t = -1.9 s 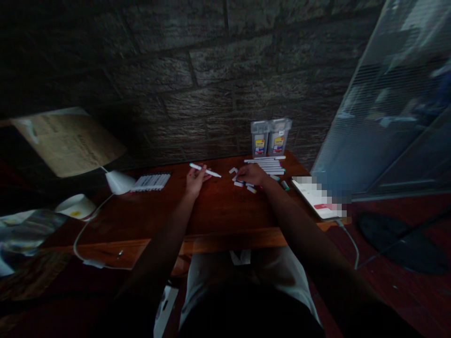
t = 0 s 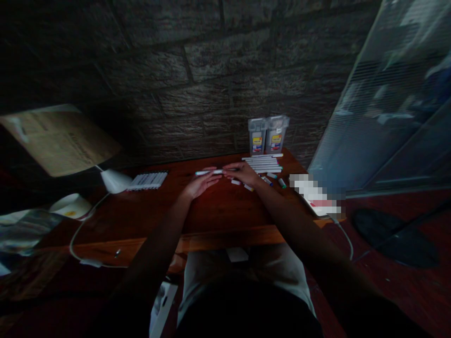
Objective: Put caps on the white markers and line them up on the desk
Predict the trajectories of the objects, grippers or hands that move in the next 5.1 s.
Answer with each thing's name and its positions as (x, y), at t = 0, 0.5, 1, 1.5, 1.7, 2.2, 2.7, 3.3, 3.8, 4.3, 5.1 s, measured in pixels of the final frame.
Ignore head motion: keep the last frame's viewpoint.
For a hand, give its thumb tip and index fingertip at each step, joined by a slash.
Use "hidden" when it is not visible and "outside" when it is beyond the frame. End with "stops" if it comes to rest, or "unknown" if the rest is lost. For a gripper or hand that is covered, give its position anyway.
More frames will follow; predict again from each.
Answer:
white marker: (214, 172) (218, 171) (219, 174) (220, 173) (220, 172) (221, 174) (221, 166) (227, 165) (224, 165) (222, 170) (222, 173)
left hand: (212, 171)/(215, 167) (214, 170)/(211, 175) (219, 177)/(215, 178) (220, 177)/(216, 174) (220, 176)/(216, 175) (219, 176)/(215, 175) (208, 171)/(202, 164) (210, 176)/(204, 173) (209, 173)/(203, 167) (213, 170)/(213, 168) (220, 176)/(218, 174)
right hand: (222, 171)/(222, 169) (224, 167)/(224, 166) (223, 168)/(229, 177) (230, 158)/(225, 167) (230, 158)/(225, 167) (221, 176)/(222, 175) (223, 168)/(223, 169) (225, 165)/(227, 171) (223, 166)/(227, 173) (221, 173)/(223, 173) (232, 155)/(229, 166)

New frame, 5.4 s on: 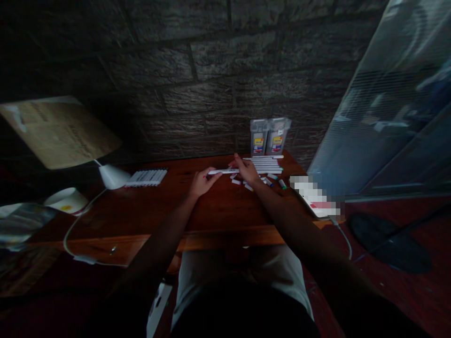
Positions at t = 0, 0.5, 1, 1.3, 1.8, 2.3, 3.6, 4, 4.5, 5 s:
white marker: (223, 172) (223, 174) (221, 174) (219, 170) (217, 172) (214, 174) (211, 176) (209, 176) (206, 176) (202, 179)
right hand: (235, 153)/(228, 166) (231, 157)/(227, 170) (227, 160)/(226, 168) (229, 160)/(230, 165) (226, 167)/(228, 165) (227, 172)/(227, 168) (227, 170)/(226, 170) (226, 171)/(225, 173) (224, 172)/(224, 176) (226, 167)/(226, 174)

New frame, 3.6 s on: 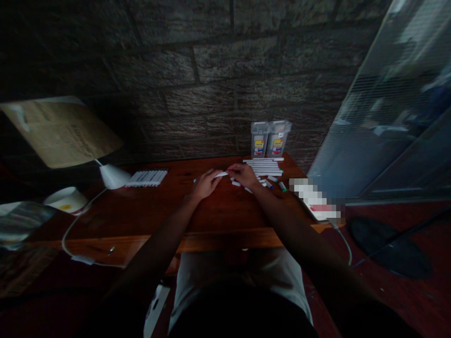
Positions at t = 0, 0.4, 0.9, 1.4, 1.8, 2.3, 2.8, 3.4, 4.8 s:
white marker: (211, 177) (209, 178) (206, 177) (202, 180) (201, 180) (202, 179) (209, 178) (224, 169) (267, 176)
left hand: (221, 178)/(225, 173) (222, 178)/(223, 175) (222, 177)/(215, 178) (221, 177)/(212, 179) (219, 175)/(211, 180) (219, 175)/(212, 176) (218, 178)/(219, 177) (217, 175)/(216, 173) (214, 171)/(216, 177)
right hand: (227, 172)/(226, 172) (226, 173)/(225, 175) (224, 174)/(224, 177) (226, 169)/(226, 176) (226, 170)/(226, 176) (226, 169)/(226, 176) (223, 174)/(223, 175) (237, 165)/(233, 159) (259, 167)/(257, 167)

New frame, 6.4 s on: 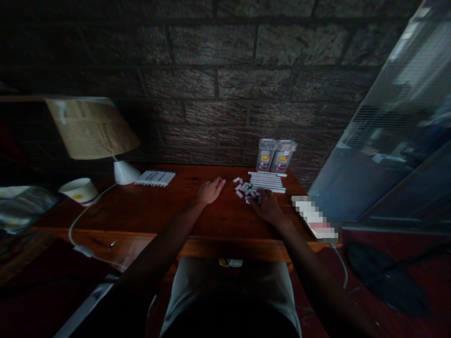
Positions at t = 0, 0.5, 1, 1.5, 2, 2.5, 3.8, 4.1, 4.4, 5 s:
pile of white marker caps: (246, 191) (236, 190) (237, 193) (236, 195) (235, 190) (236, 192) (234, 194) (234, 198) (231, 194) (228, 194)
left hand: (224, 183)/(223, 184) (229, 187)/(229, 178) (227, 185)/(228, 177) (228, 193)/(226, 190) (228, 195)/(227, 191) (228, 190)/(226, 190) (233, 202)/(233, 181) (236, 209)/(234, 183) (234, 202)/(235, 185) (233, 201)/(233, 187)
right hand: (250, 200)/(256, 192) (228, 200)/(231, 188) (248, 167)/(244, 176) (230, 197)/(233, 198) (226, 202)/(226, 202) (299, 167)/(294, 167) (232, 181)/(231, 178) (229, 185)/(230, 188) stops

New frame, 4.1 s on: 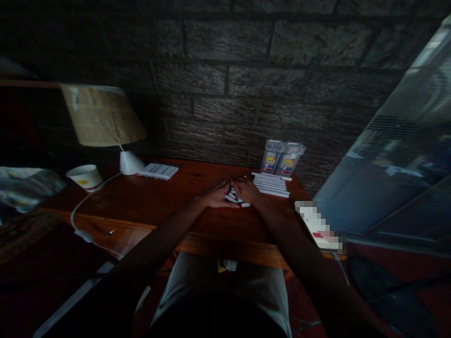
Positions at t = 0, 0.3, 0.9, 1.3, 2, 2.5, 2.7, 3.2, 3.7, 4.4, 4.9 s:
white marker: (173, 173) (173, 173) (173, 173) (173, 173) (173, 173) (173, 173) (173, 173) (175, 173) (188, 178) (202, 176) (214, 176)
left hand: (236, 207)/(236, 181) (234, 200)/(237, 182) (233, 199)/(235, 184) (229, 192)/(230, 181) (222, 180)/(220, 179) (221, 181)/(221, 182) (221, 182)/(221, 181) (192, 174)/(182, 171) (195, 177)/(196, 173) (209, 177)/(209, 174) (221, 181)/(225, 180)
right hand: (231, 183)/(232, 186) (229, 184)/(228, 183) (230, 184)/(230, 185) (230, 188)/(230, 185) (239, 176)/(237, 184) (236, 180)/(236, 188) (236, 181)/(236, 189) (237, 180)/(237, 189) (236, 180)/(236, 188) (237, 183)/(236, 183) (235, 190)/(234, 187)

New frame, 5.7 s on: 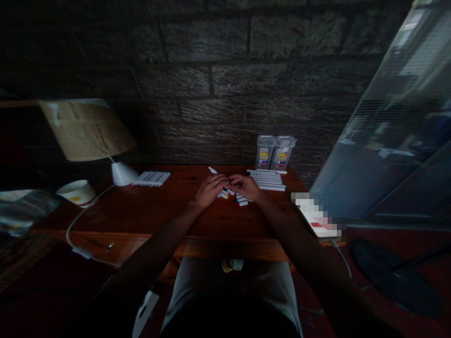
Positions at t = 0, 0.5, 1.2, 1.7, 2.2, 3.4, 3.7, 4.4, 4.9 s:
white marker: (218, 177) (210, 179) (207, 178) (206, 176) (206, 175) (215, 182) (217, 182) (221, 176) (231, 170)
small white marker cap: hidden hidden hidden hidden (239, 195) (230, 183) (230, 183) (232, 177) (243, 177)
left hand: (225, 186)/(231, 183) (216, 181)/(222, 178) (210, 181)/(215, 177) (211, 176)/(215, 172) (211, 175)/(214, 169) (220, 183)/(225, 180) (222, 184)/(227, 181) (222, 180)/(225, 174) (220, 181)/(220, 185)
right hand: (228, 187)/(227, 180) (237, 176)/(235, 177) (230, 190)/(228, 189) (232, 207)/(234, 205) (238, 206)/(238, 201) (230, 186)/(229, 182) (228, 186)/(226, 184) (223, 179)/(223, 179) (236, 175)/(235, 172)

